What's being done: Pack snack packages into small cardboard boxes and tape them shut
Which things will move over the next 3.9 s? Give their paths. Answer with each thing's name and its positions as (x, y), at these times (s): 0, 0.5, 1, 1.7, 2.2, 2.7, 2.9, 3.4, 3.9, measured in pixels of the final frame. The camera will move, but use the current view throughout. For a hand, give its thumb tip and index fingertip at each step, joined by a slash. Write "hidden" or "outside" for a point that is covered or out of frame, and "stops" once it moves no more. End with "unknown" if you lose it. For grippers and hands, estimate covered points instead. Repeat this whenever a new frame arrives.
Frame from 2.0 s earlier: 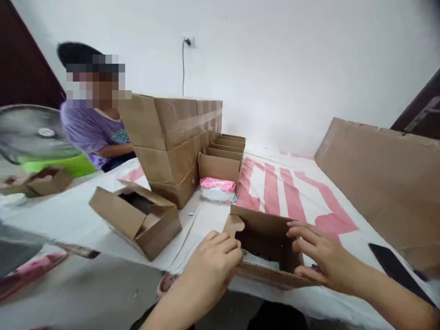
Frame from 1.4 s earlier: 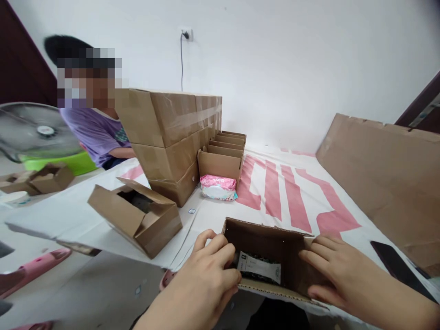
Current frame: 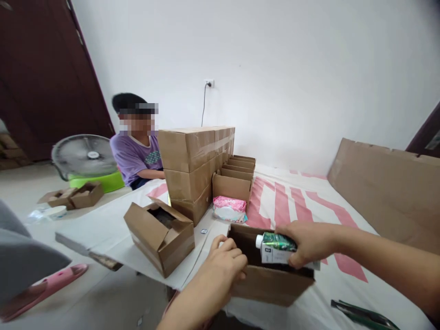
small brown cardboard box: (269, 270) (241, 230) (240, 231) (240, 231) (240, 231) (231, 223) (224, 221) (226, 215) (229, 206)
green and white drink carton: (278, 248) (289, 208) (248, 183) (271, 245) (247, 268) stops
left hand: (244, 271)/(241, 277) (231, 219)/(236, 205) (245, 193)/(242, 181) (259, 258)/(257, 229) (242, 286)/(240, 261) (223, 246)/(222, 238) (223, 246)/(219, 237) (226, 235)/(219, 233) (228, 227)/(224, 224)
right hand: (295, 263)/(281, 248) (294, 218)/(287, 206) (256, 195)/(255, 176) (279, 256)/(278, 232) (262, 282)/(259, 256) unknown

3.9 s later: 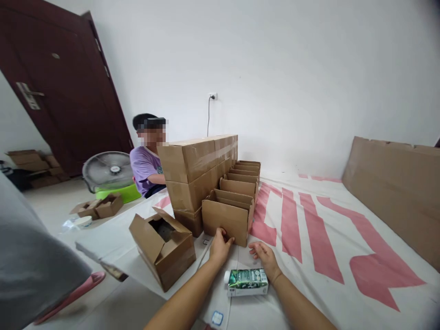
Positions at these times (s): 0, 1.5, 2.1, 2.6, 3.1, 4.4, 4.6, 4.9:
small brown cardboard box: (228, 216) (235, 200) stops
green and white drink carton: (247, 281) (247, 281) (241, 247) (234, 223) stops
small brown cardboard box: (163, 247) (163, 247) (163, 247) (163, 247) (163, 247) (246, 296) (269, 311) (283, 319)
left hand: (231, 238)/(226, 235) (248, 227)/(244, 225) (239, 249)/(240, 242) (234, 224)/(231, 218) (238, 240)/(239, 223) (236, 252)/(227, 235) (255, 261)/(249, 242) (259, 283)/(263, 262)
right hand: (256, 243)/(250, 247) (260, 240)/(254, 246) (262, 240)/(255, 245) (257, 242)/(253, 248) (255, 244)/(252, 251) (275, 246)/(265, 248) (300, 273)/(292, 262) (315, 277)/(307, 275)

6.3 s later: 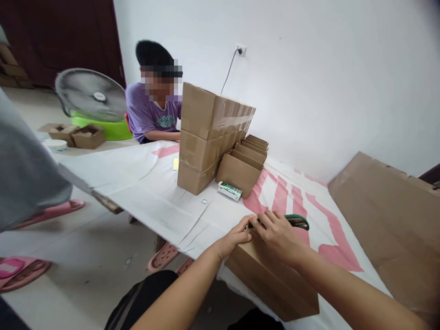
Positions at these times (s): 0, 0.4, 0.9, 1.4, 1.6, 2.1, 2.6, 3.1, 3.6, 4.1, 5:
small brown cardboard box: (274, 275) (273, 269) (276, 265) (272, 263) (272, 263) (275, 262) (277, 261) (284, 262) stops
green utility knife: (289, 221) (339, 262) hidden hidden hidden (340, 302) stops
white and yellow snack package: hidden hidden hidden hidden hidden hidden hidden (289, 251) (289, 251) (289, 251) (273, 249)
left hand: (252, 238)/(260, 220) (251, 239)/(258, 227) (252, 238)/(257, 226) (254, 239)/(258, 226) (254, 238)/(258, 226) (253, 239)/(258, 226) (253, 238)/(257, 226) (251, 254)/(254, 251) (261, 293)/(282, 276) (253, 294)/(248, 244) (257, 299)/(260, 267)
right hand: (261, 229)/(253, 220) (310, 257)/(291, 251) (332, 302)/(317, 304) (292, 248)/(288, 243) (270, 242)/(266, 242) (327, 257)/(322, 255) outside (344, 280)/(331, 267) (306, 298)/(297, 280) (313, 315)/(310, 248) (279, 268)/(274, 241)

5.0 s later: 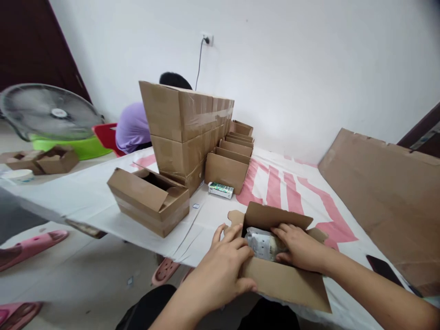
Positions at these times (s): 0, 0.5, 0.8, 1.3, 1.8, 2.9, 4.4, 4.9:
small brown cardboard box: (278, 252) (281, 257) (275, 251) (258, 236) (228, 198) (234, 203) (227, 190) (221, 190)
white and yellow snack package: (263, 244) (270, 251) (272, 250) (310, 205) (296, 193) (254, 167) (244, 221) (228, 212)
left hand: (257, 294)/(256, 262) (259, 305)/(260, 263) (243, 267)/(256, 263) (221, 236)/(234, 238) (204, 209)/(212, 201) (244, 160)/(240, 153) (207, 216)/(207, 212) (223, 216)/(201, 197)
right hand: (278, 257)/(270, 231) (289, 266)/(280, 253) (289, 254)/(282, 250) (309, 212)/(304, 205) (298, 197)/(296, 192) (258, 168)/(261, 160) (250, 220)/(249, 213) (234, 227)/(241, 213)

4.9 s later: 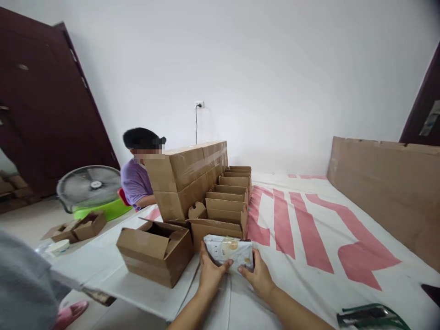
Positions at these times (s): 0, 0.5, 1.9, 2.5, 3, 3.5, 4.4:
small brown cardboard box: (219, 229) (222, 217) (224, 206) stops
green utility knife: (373, 318) (373, 318) (373, 318) (373, 318) (373, 318) (376, 321) (269, 245)
white and yellow snack package: (229, 253) (232, 242) (223, 225) stops
small brown cardboard box: (156, 252) (156, 252) (156, 252) (161, 253) (199, 271) (255, 299) (267, 314)
left hand: (228, 257)/(203, 239) (231, 246)/(209, 229) (196, 243)/(198, 228) (164, 231)/(161, 223) unknown
right hand: (239, 269)/(246, 251) (243, 268)/(252, 244) (247, 266)/(249, 248) (247, 267)/(246, 250) (243, 291)/(242, 267) (348, 315)/(334, 297) (247, 263)/(238, 257)

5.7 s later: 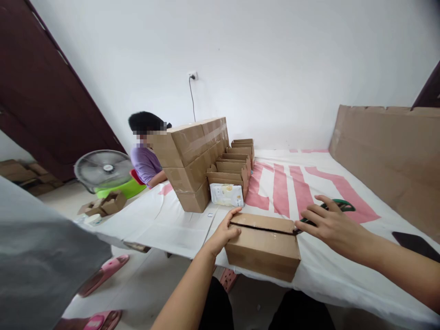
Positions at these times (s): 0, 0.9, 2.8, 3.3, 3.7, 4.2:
green utility knife: (328, 210) (329, 256) (329, 256) hidden hidden hidden
left hand: (240, 232)/(242, 210) (234, 226)/(243, 215) (235, 255)/(241, 258) (245, 261)/(250, 255) (250, 269)/(250, 253) (239, 266)/(248, 254)
right hand: (317, 222)/(297, 227) (300, 218)/(294, 216) (320, 249)/(309, 246) (282, 253)/(279, 239) (290, 272)/(279, 220) (282, 244)/(272, 230)

